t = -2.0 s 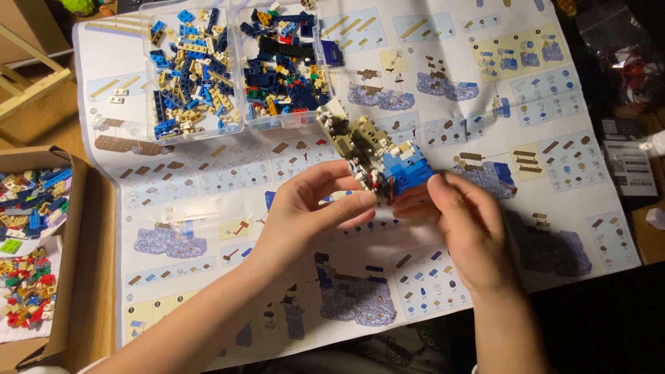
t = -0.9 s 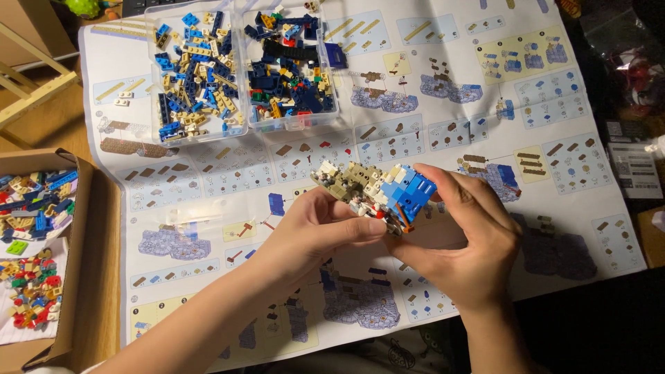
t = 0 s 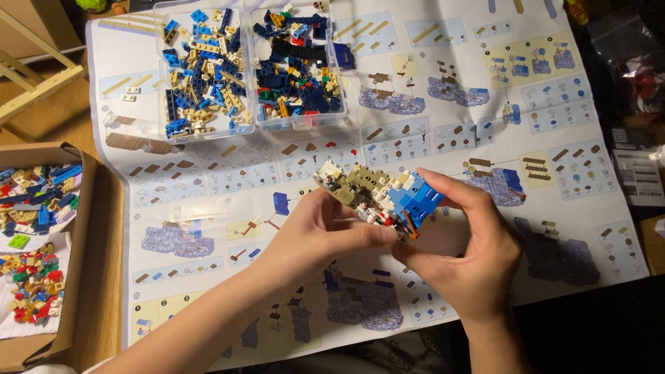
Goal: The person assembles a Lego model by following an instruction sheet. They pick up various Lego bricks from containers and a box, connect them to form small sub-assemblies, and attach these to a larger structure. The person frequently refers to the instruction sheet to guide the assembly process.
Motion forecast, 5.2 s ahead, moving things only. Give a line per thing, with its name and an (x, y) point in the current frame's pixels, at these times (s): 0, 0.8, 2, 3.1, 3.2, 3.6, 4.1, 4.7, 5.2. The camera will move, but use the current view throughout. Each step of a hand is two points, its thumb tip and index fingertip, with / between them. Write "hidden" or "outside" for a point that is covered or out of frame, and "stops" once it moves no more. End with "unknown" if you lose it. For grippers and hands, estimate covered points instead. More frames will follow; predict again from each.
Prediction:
partly built blue, tan and white Lego model: (378, 196) (370, 198) (387, 217) (385, 217) (387, 218) (385, 219) (384, 225) (368, 228) (368, 224)
left hand: (388, 236)/(337, 213) (389, 240)/(393, 213) (377, 219)/(382, 206) (382, 228)/(379, 203) (379, 227)/(377, 208) (376, 227)/(375, 210) (376, 234)/(377, 209) (342, 249)/(346, 214) (342, 252)/(343, 217)
right hand: (397, 232)/(429, 181) (424, 204)/(426, 189) (407, 223)/(405, 207) (404, 224)/(407, 192) (404, 221)/(406, 201) (400, 224)/(405, 209) (399, 257)/(419, 204) (399, 277)/(416, 236) (395, 267)/(412, 230)

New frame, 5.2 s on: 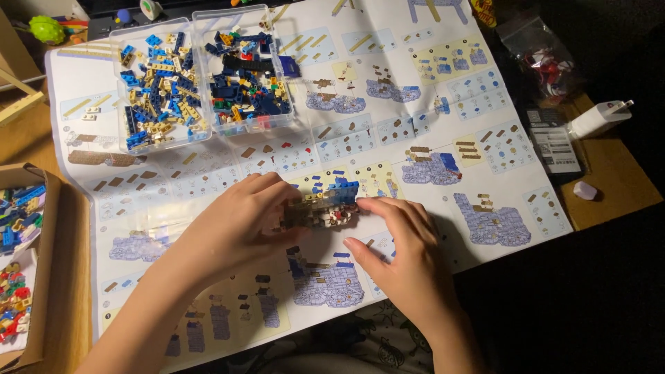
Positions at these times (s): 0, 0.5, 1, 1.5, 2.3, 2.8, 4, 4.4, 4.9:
partly built blue, tan and white Lego model: (322, 207) (329, 231) (330, 238) (267, 187) (253, 199) (254, 200) (255, 202) (250, 203) (248, 203)
left hand: (302, 236)/(300, 205) (307, 241)/(291, 242) (313, 249)/(294, 250) (257, 223)/(241, 215) (239, 225)/(226, 197) (239, 226)/(225, 203) (240, 229)/(230, 198) (235, 232)/(227, 195) (233, 231)/(226, 193)
right hand: (349, 242)/(360, 206) (333, 262)/(356, 191) (333, 263)/(351, 201) (388, 234)/(409, 191) (397, 224)/(403, 203) (450, 224)/(439, 233) unknown

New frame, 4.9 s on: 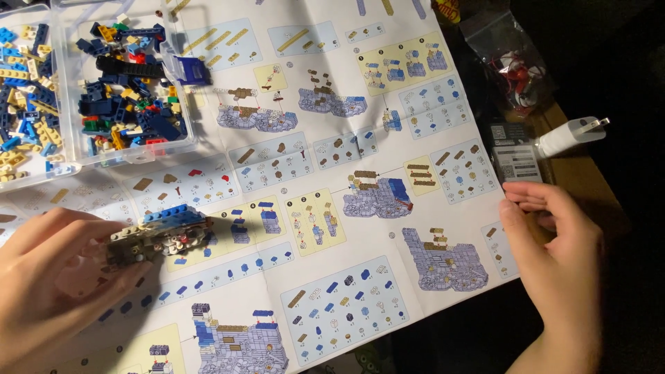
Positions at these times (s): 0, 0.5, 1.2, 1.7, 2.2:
left hand: (137, 274)/(127, 226) (137, 275)/(125, 228) (137, 273)/(124, 230) (143, 278)/(122, 238) (143, 275)/(117, 246)
right hand: (510, 207)/(506, 189) (507, 204)/(521, 180) (509, 207)/(523, 182) (502, 204)/(523, 178) (270, 271)/(268, 232)

